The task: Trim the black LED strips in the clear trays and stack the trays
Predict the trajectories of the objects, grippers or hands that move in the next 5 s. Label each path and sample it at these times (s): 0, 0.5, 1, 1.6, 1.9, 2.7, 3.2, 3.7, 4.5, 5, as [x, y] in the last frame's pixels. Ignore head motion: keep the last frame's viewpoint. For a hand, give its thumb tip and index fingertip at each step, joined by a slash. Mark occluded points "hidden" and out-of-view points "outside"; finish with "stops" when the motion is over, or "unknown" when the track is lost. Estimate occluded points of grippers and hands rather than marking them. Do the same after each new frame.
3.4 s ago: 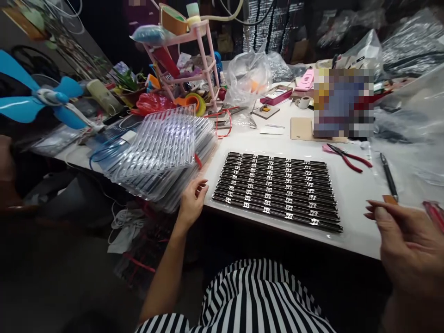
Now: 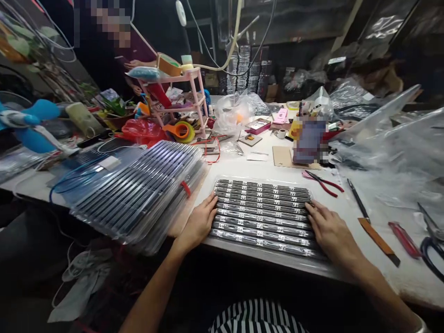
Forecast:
clear ribbed plastic tray: [262, 216] [269, 240] [264, 228] [262, 226] [262, 229] [263, 221] [265, 219] [271, 222] [267, 218] [265, 219]
clear ribbed plastic tray: [262, 219] [269, 243] [268, 225] [264, 223] [264, 226] [249, 213] [148, 150] [157, 167] stops
set of black LED strips: [262, 217] [269, 242] [267, 227] [263, 225] [263, 227] [263, 219] [265, 217] [271, 219] [267, 216] [265, 217]
left hand: [218, 208]/[222, 197] [200, 235]/[216, 218] [204, 210]/[209, 198] [220, 191]/[214, 200] [214, 213]/[213, 201] [215, 209]/[209, 193] [167, 186]/[153, 166] [210, 226]/[206, 206] [231, 192]/[224, 178] [228, 188]/[220, 175]
right hand: [312, 215]/[305, 204] [351, 258]/[326, 233] unknown

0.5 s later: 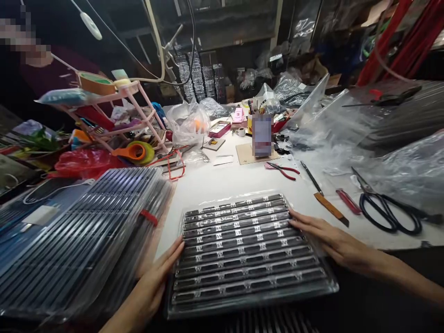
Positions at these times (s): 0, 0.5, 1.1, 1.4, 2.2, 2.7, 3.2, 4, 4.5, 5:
clear ribbed plastic tray: [244, 245] [241, 233] [238, 231] [238, 234] [235, 227] [236, 224] [243, 225] [240, 221] [238, 224] [241, 220]
clear ribbed plastic tray: [244, 249] [241, 230] [239, 227] [238, 231] [223, 222] [74, 194] [99, 208] stops
set of black LED strips: [244, 247] [241, 231] [239, 229] [238, 233] [235, 225] [236, 223] [243, 222] [240, 220] [238, 221] [241, 218]
left hand: [171, 268]/[185, 242] [165, 241]/[172, 224] [186, 210]/[184, 221] [184, 237]/[182, 223] [178, 235]/[170, 219] [99, 235]/[76, 216] [175, 257]/[170, 233] [197, 207]/[190, 194] [193, 205]/[184, 192] [197, 235]/[185, 213]

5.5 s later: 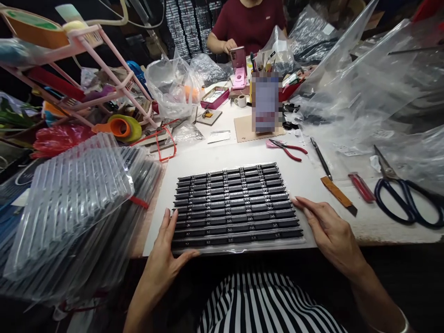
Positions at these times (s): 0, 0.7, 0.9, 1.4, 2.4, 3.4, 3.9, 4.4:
clear ribbed plastic tray: [233, 207] [230, 198] [230, 197] [232, 197] [234, 199] [227, 195] stops
set of black LED strips: [233, 204] [230, 195] [230, 194] [232, 195] [234, 196] [227, 193] stops
orange-handled knife: [339, 195] [339, 195] [339, 195] [339, 195] [339, 195] [339, 195] [335, 189] [317, 217]
left hand: [194, 242]/[175, 210] [193, 232]/[173, 202] [191, 233]/[170, 204] [193, 234]/[174, 205] [194, 236]/[176, 208] [213, 233]/[200, 209] [244, 233]/[240, 216] [243, 232]/[240, 216]
right hand: [307, 213]/[297, 197] [298, 212]/[291, 196] [296, 213]/[290, 196] [280, 228]/[283, 197] [275, 231]/[280, 198] [307, 214]/[305, 197] [333, 192]/[339, 191] [311, 211]/[309, 205]

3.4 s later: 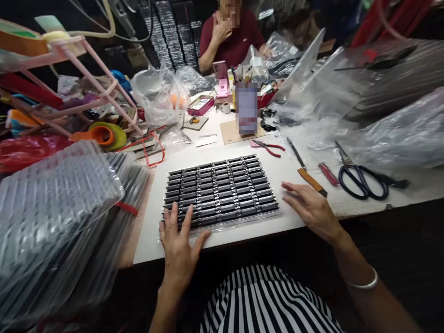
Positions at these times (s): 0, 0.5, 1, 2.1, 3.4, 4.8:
orange-handled knife: [312, 181] [310, 177] [294, 196] [238, 220] [231, 185] [297, 187]
left hand: [206, 227]/[193, 205] [235, 223]/[231, 207] [235, 222]/[230, 207] [234, 224]/[230, 209] [234, 221]/[232, 207] [244, 284]/[241, 295]
right hand: [287, 197]/[285, 184] [308, 180]/[313, 179] [289, 192]/[287, 189] [238, 222]/[224, 219] [228, 187]/[219, 170] [298, 182]/[303, 167]

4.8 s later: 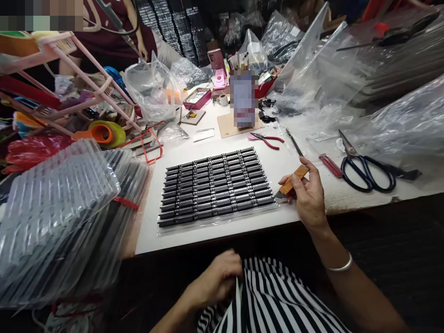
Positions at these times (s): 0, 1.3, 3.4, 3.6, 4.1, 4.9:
clear ribbed plastic tray: [52, 203] [52, 203] [44, 136] [201, 181] [214, 187] [217, 196]
orange-handled knife: [292, 181] [295, 181] [294, 170] [296, 170] stops
left hand: [238, 277]/[235, 288] [174, 236]/[161, 218] [104, 215]/[109, 197] [123, 221]/[127, 203] [157, 202]/[157, 191] outside
right hand: [293, 175]/[300, 160] [278, 187]/[308, 159] [299, 177]/[302, 163] [283, 180]/[275, 157] [263, 174]/[263, 164] [155, 182]/[159, 180]

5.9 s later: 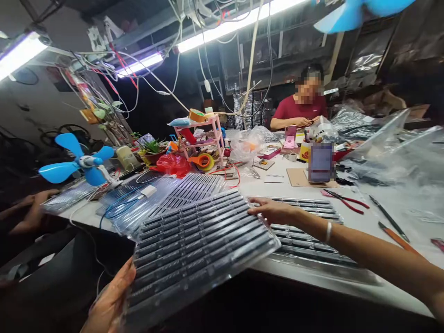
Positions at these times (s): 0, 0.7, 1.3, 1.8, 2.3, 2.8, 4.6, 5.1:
clear tray of black LED strips: [198, 250] [286, 223] [291, 225] [299, 226] [299, 226] [299, 226] [325, 233] [291, 221]
clear ribbed plastic tray: [198, 246] [295, 220] [296, 215] [249, 173] [307, 198] [302, 221] [331, 233] [297, 223]
left hand: [138, 260]/[143, 246] [252, 207]/[248, 203] [240, 203]/[241, 202] [294, 226]/[286, 231] [228, 216]/[229, 212] [243, 214]/[242, 208] [248, 231]/[249, 219] [246, 195]/[243, 202]
right hand: [247, 211]/[243, 206] [344, 218]/[341, 220] [361, 229]/[352, 221] [319, 255]/[262, 260] [355, 210]/[349, 204] unknown

